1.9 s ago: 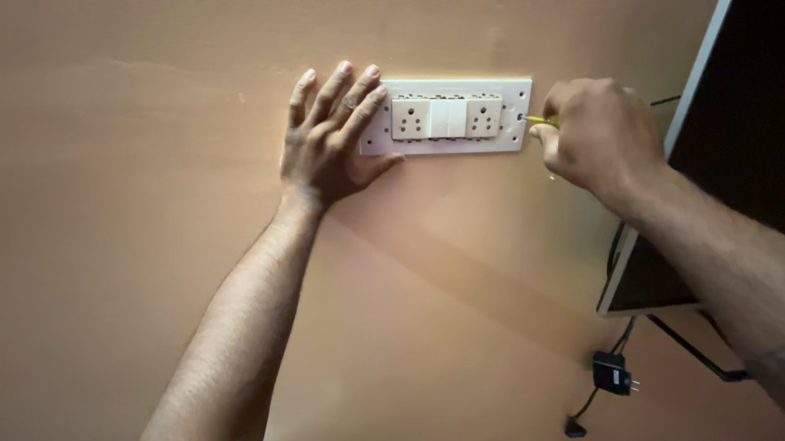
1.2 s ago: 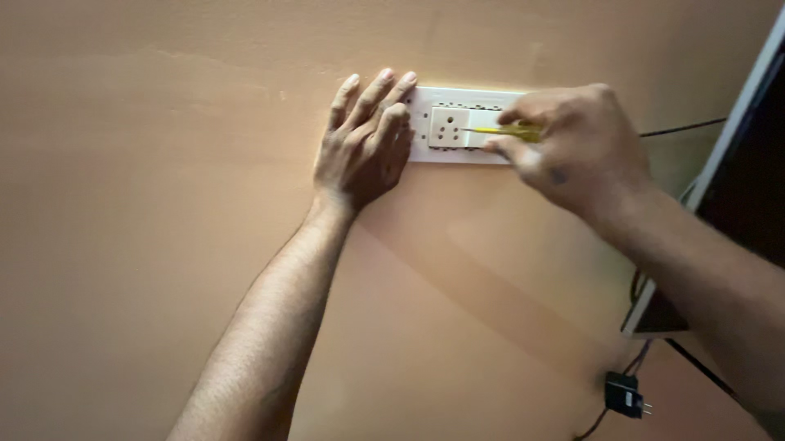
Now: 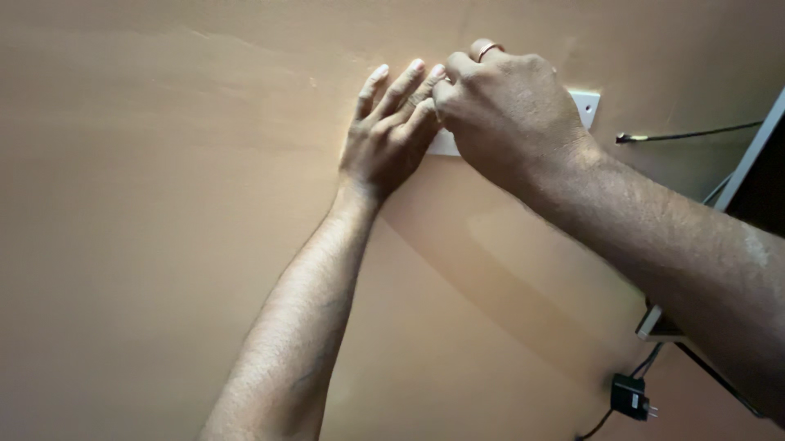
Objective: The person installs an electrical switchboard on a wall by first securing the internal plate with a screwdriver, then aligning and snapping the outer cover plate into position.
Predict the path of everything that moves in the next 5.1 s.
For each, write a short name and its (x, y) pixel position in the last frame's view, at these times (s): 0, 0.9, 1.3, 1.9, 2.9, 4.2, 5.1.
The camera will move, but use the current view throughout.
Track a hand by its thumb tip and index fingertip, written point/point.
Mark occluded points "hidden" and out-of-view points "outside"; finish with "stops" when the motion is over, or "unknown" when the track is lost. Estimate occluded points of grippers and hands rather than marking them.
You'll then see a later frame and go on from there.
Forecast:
yellow screwdriver: hidden hidden (516, 98) (465, 115) (441, 117) (425, 115) (411, 118)
left hand: (439, 115)/(436, 101) (431, 113)/(435, 81) (438, 119)/(422, 116) (429, 115)/(405, 78) (418, 136)/(405, 87) (418, 129)/(401, 81) (427, 123)/(392, 83)
right hand: (457, 91)/(455, 81) (457, 116)/(465, 128) (496, 114)/(519, 88) (470, 126)/(470, 100) (419, 109)/(416, 98) (414, 102)/(428, 100) (417, 107)/(428, 103)

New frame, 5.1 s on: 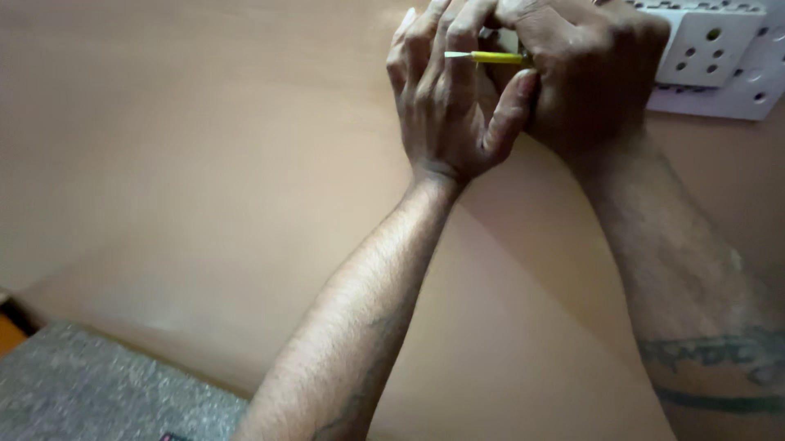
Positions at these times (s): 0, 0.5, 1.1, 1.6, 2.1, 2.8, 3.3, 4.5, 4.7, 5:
yellow screwdriver: (509, 58) (496, 64) (489, 68) (482, 84) (487, 75) (483, 76) (471, 67) (485, 55) (480, 57) (479, 59)
left hand: (533, 65)/(485, 0) (530, 68)/(495, 11) (522, 80)/(488, 17) (517, 83)/(481, 10) (521, 77)/(491, 3) (522, 80)/outside (516, 74)/outside (528, 65)/outside (523, 72)/outside (521, 74)/outside
right hand: (521, 40)/(540, 33) (506, 36)/(522, 21) (512, 32)/(527, 16) (494, 54)/(502, 29) (503, 37)/(514, 24) (501, 48)/(495, 28) (478, 31)/(509, 33) (508, 43)/(500, 31) (494, 44)/(494, 25) (491, 45)/(487, 22)

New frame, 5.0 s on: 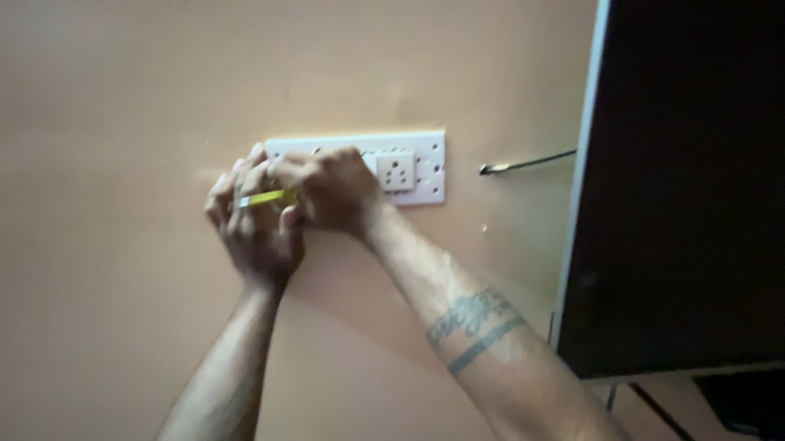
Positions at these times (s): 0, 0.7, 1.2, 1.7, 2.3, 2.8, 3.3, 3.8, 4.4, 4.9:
right hand: (284, 186)/(277, 174) (279, 192)/(273, 176) (280, 189)/(281, 180) (283, 180)/(286, 172) (282, 187)/(286, 183) (284, 180)/(287, 176) (282, 188)/(280, 172) (288, 186)/(293, 183) (286, 184)/(289, 177) (285, 182)/(302, 181)

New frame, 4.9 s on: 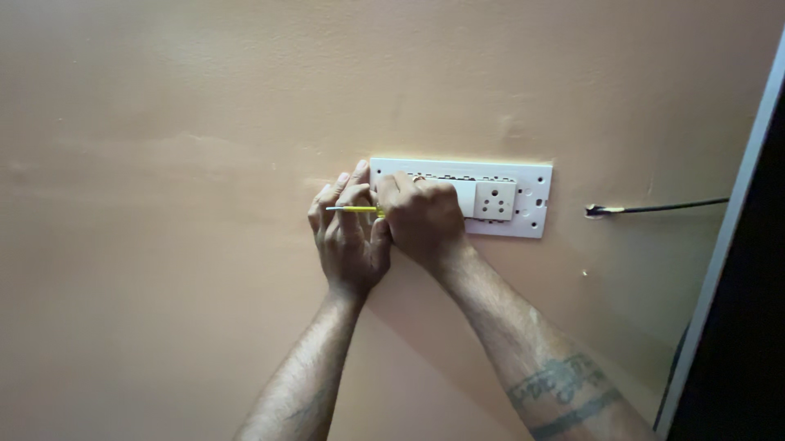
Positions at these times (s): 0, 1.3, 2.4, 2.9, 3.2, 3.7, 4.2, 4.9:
yellow screwdriver: (368, 209) (372, 214) (367, 202) (418, 240) (416, 190) (413, 188) hidden hidden
left hand: (385, 213)/(365, 185) (390, 218)/(365, 187) (372, 215)/(367, 191) (391, 197)/(376, 196) (389, 198)/(376, 187) (393, 199)/(380, 190) (392, 203)/(376, 187) (392, 206)/(380, 196)
right hand: (377, 195)/(391, 195) (383, 208)/(384, 198) (378, 198)/(387, 189) (419, 247)/(424, 237) (403, 201)/(411, 179) (396, 191)/(409, 177) (385, 196)/(386, 190) (378, 198)/(379, 187)

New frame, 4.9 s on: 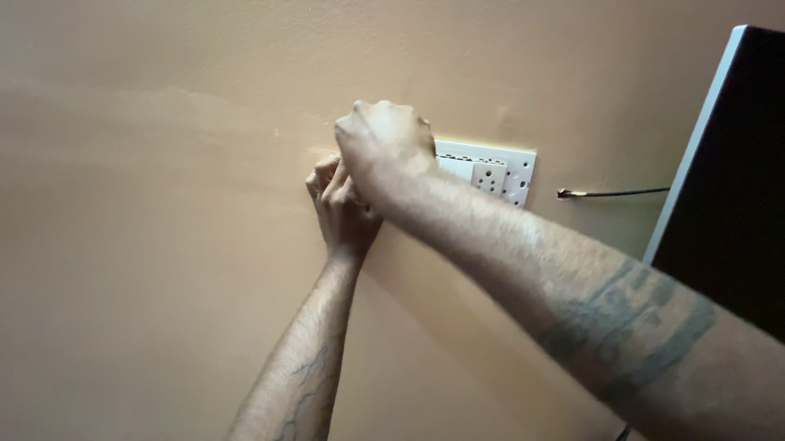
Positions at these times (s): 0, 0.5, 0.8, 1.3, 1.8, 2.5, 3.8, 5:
right hand: (372, 172)/(373, 161) (383, 167)/(380, 162) (379, 166)/(382, 154) (381, 156)/(389, 156) (383, 167)/(390, 175) (402, 163)/(394, 153) (393, 168)/(406, 166) (397, 159)/(397, 158)

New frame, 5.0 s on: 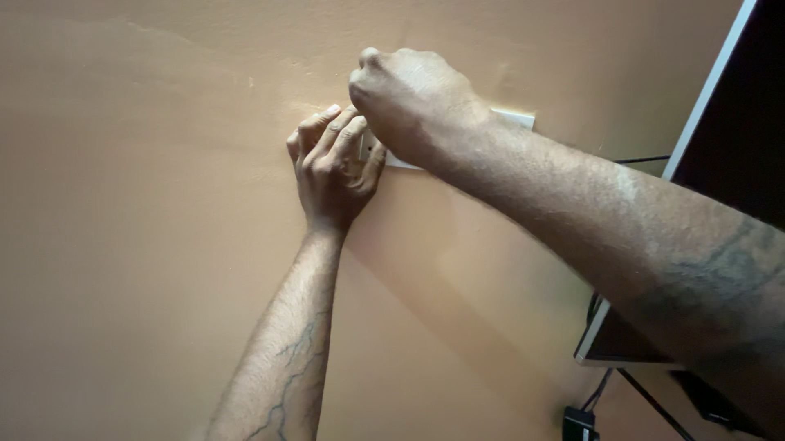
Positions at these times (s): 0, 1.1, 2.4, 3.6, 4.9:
right hand: (392, 112)/(393, 111) (376, 119)/(411, 102) (386, 115)/(391, 116) (389, 119)/(389, 104) (391, 108)/(390, 107)

